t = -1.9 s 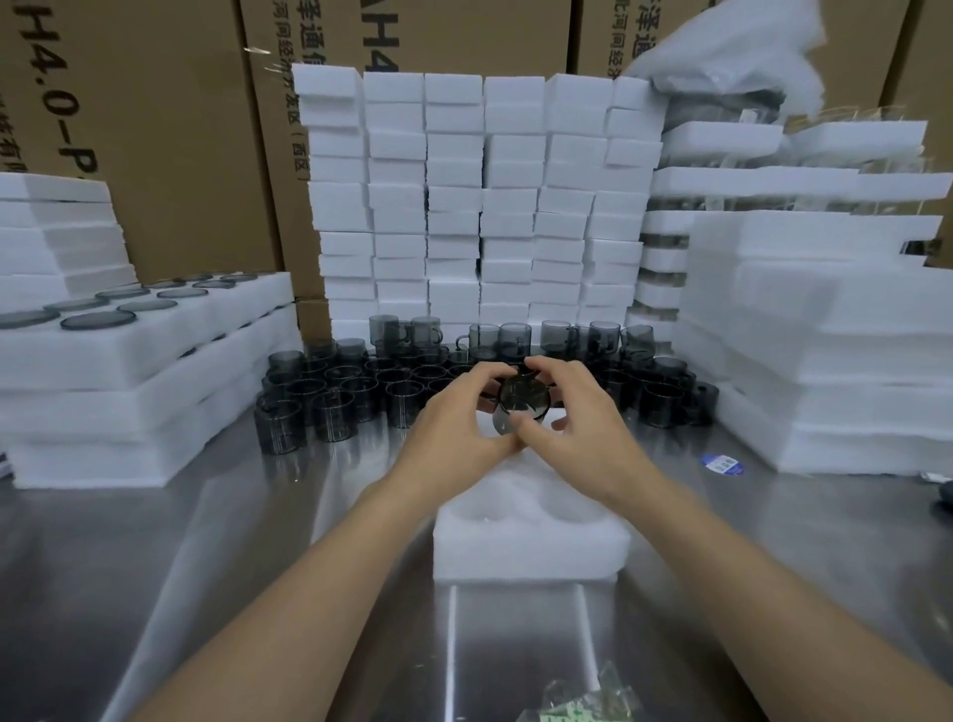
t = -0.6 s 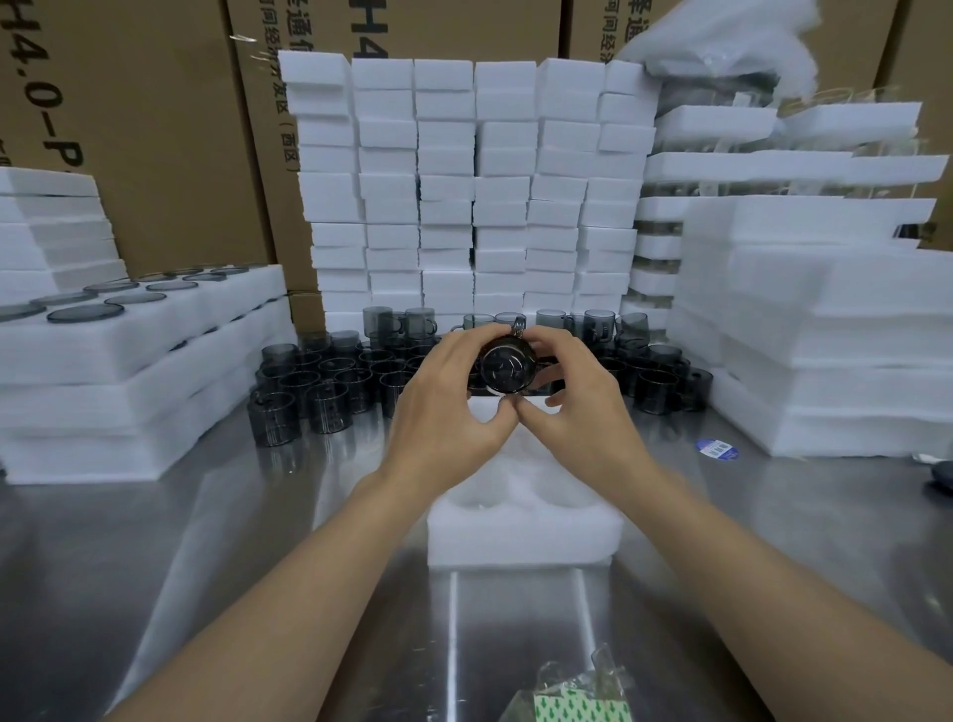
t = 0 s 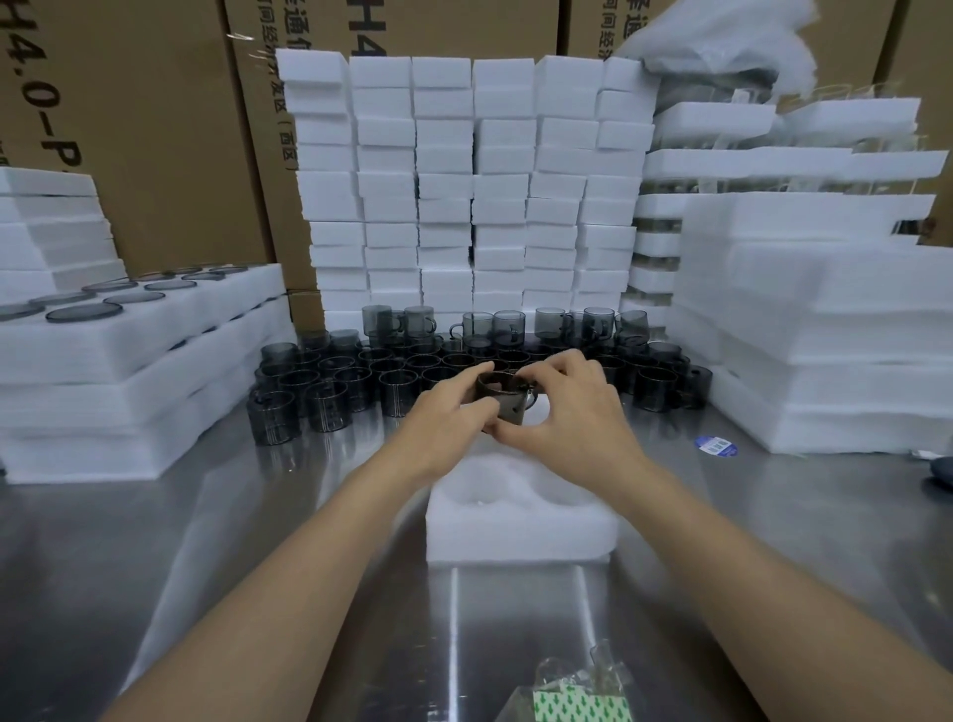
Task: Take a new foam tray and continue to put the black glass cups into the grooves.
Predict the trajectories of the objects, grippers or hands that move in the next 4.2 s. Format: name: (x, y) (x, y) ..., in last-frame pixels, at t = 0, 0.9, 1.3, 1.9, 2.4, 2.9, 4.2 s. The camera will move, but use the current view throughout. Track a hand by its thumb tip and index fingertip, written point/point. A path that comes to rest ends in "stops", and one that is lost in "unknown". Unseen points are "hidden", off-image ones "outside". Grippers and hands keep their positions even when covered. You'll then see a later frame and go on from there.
black glass cup with handle: (506, 396) (540, 385) (518, 350) (514, 372) (518, 370) (521, 365) (524, 361)
left hand: (493, 410)/(506, 376) (531, 404)/(520, 354) (512, 355)/(497, 357) (481, 368)/(502, 379) (495, 381)/(503, 344) (507, 359)/(495, 333) (516, 378)/(510, 348)
right hand: (485, 420)/(513, 381) (547, 338)/(538, 411) (554, 335)/(530, 372) (547, 360)/(537, 396) (500, 402)/(523, 361) (506, 394)/(534, 341) (517, 390)/(534, 306)

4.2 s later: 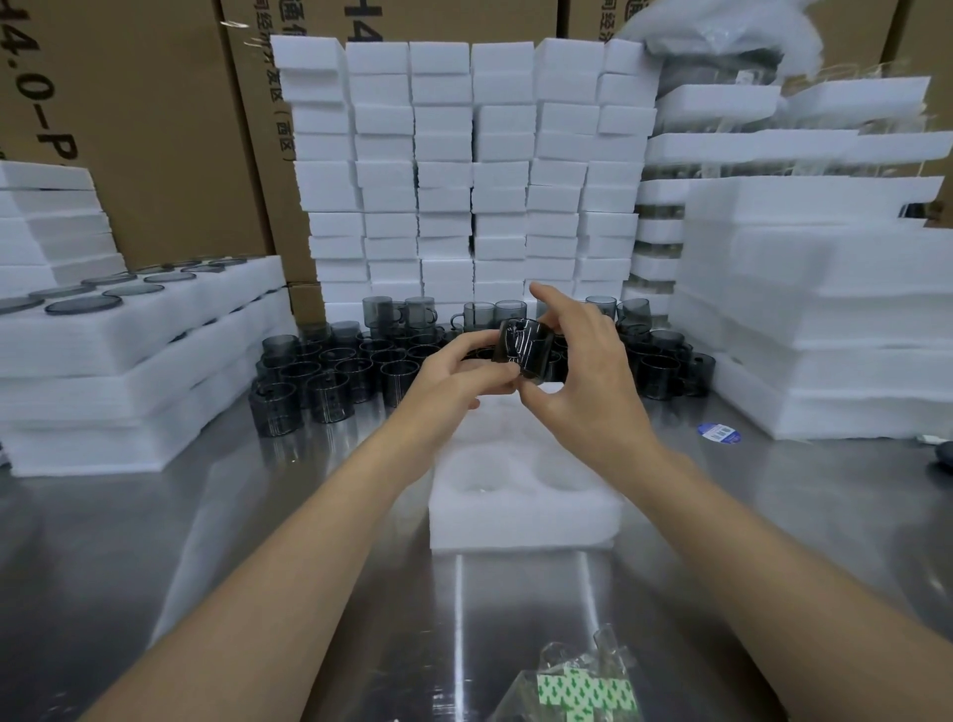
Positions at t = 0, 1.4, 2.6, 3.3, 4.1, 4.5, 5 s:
black glass cup with handle: (526, 348) (517, 335) (493, 357) (509, 356) (507, 360) (504, 356) (486, 353)
left hand: (518, 366)/(512, 336) (466, 330)/(482, 322) (486, 392)/(506, 310) (494, 385)/(518, 314) (494, 390)/(511, 313) (480, 384)/(504, 310) (509, 383)/(489, 325)
right hand: (519, 378)/(535, 293) (512, 369)/(531, 311) (518, 377)/(507, 320) (512, 381)/(489, 348) (521, 392)/(496, 354) (502, 390)/(479, 382) (504, 371)/(520, 352)

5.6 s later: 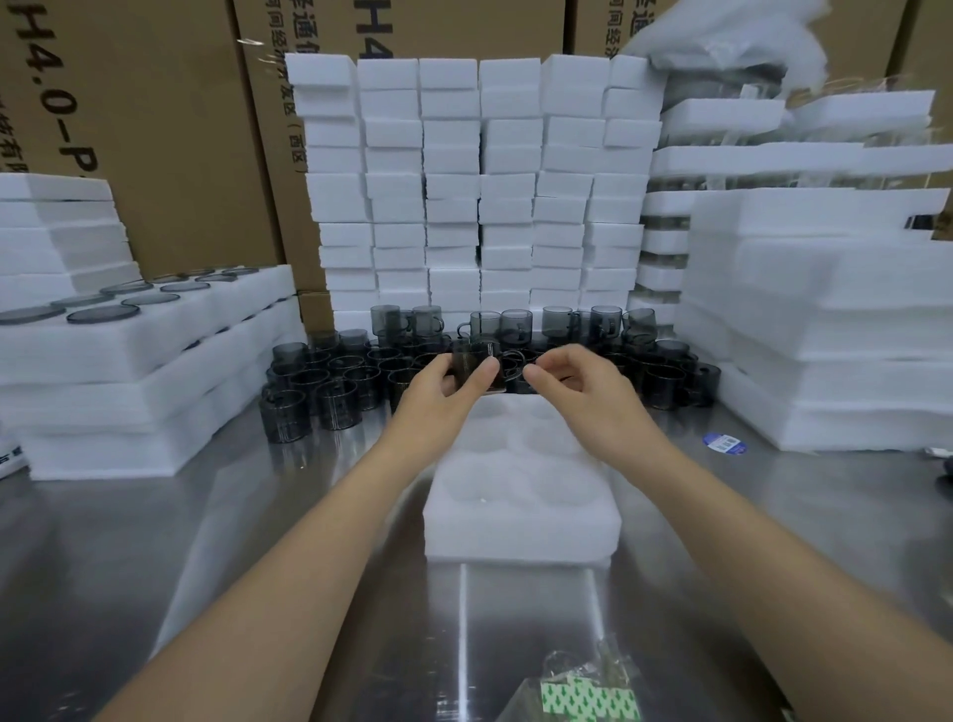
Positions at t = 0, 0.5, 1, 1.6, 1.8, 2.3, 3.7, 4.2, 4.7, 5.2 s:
black glass cup with handle: (475, 365) (479, 377) (480, 392) (488, 406) (492, 408) (484, 406) stops
black glass cup with handle: (338, 403) (338, 403) (338, 403) (338, 403) (338, 403) hidden (503, 363) (501, 365) (500, 342) (505, 353)
left hand: (495, 357)/(488, 370) (499, 388)/(478, 366) (493, 395)/(478, 358) (484, 392)/(499, 384) (489, 401)/(501, 390) (375, 404)/(352, 378) (485, 337)/(497, 339) (480, 336)/(493, 339) (520, 371)/(488, 324) (505, 388)/(494, 323)
right hand: (527, 370)/(532, 371) (565, 429)/(524, 414) (559, 424)/(514, 387) (552, 425)/(512, 407) (544, 425)/(498, 403) (545, 426)/(502, 415) (499, 390)/(543, 367) (498, 392)/(540, 374) (522, 381)/(537, 329) (531, 381)/(542, 372)

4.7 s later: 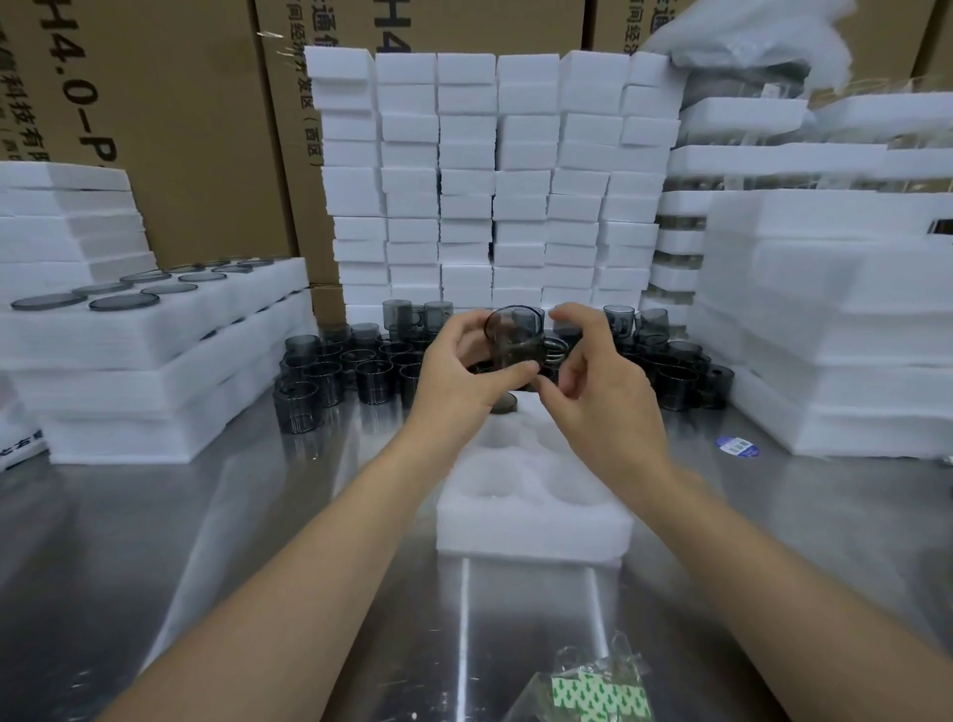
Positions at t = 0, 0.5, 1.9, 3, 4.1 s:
black glass cup with handle: (517, 338) (520, 349) (527, 339) (523, 349) (491, 421)
left hand: (534, 368)/(503, 320) (519, 384)/(509, 319) (483, 346)/(503, 323) (533, 336)/(535, 341) (506, 451)/(488, 400)
right hand: (536, 378)/(553, 327) (544, 378)/(556, 370) (528, 371)/(557, 323) (535, 388)/(533, 313) (548, 401)/(501, 400)

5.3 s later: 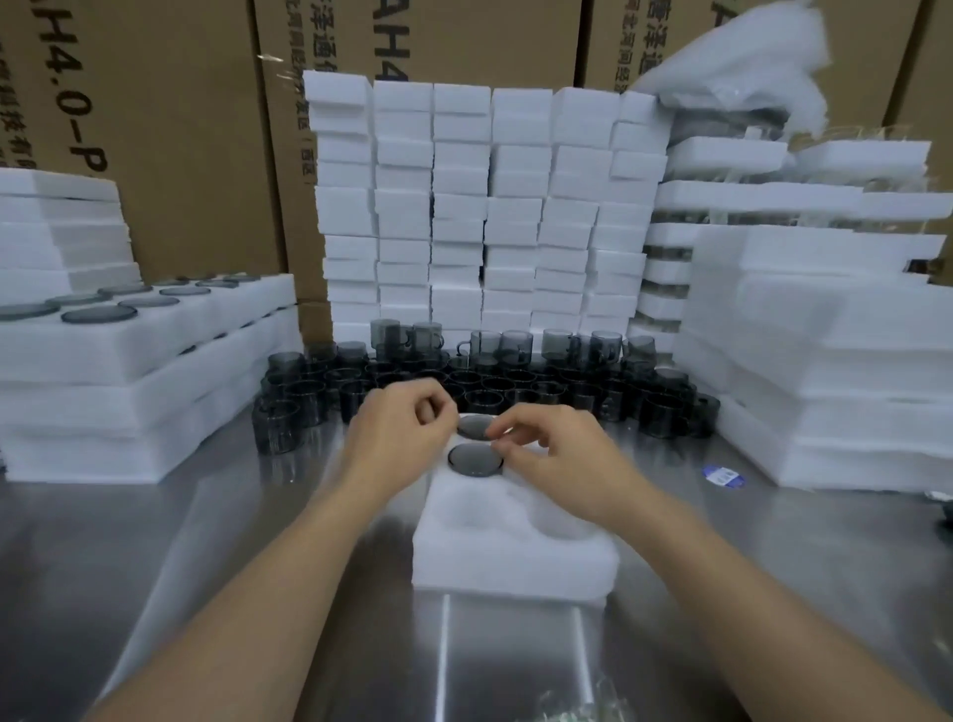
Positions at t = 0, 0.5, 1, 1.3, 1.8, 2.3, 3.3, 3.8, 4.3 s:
black glass cup with handle: (386, 336) hidden hidden hidden hidden (410, 264) (515, 386) (525, 382) (524, 365)
left hand: (447, 407)/(449, 422) (392, 319)/(398, 320) unknown

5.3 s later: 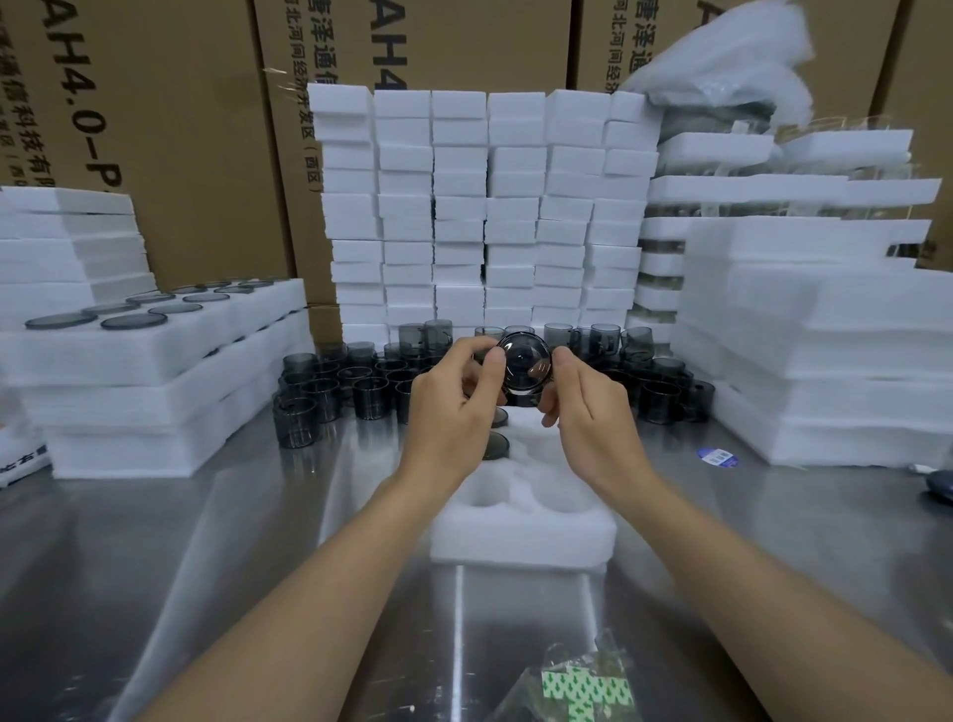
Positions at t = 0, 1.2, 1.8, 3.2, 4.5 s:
black glass cup with handle: (523, 363) (512, 361) (523, 368) (489, 402) (477, 484)
left hand: (493, 351)/(502, 347) (482, 350)/(488, 357) (497, 411)/(522, 399) (473, 370)/(504, 372) (467, 368)/(487, 371)
right hand: (564, 351)/(542, 398) (509, 393)/(530, 342) (510, 392)/(523, 322) (498, 394)/(504, 402) (478, 491)/(467, 459)

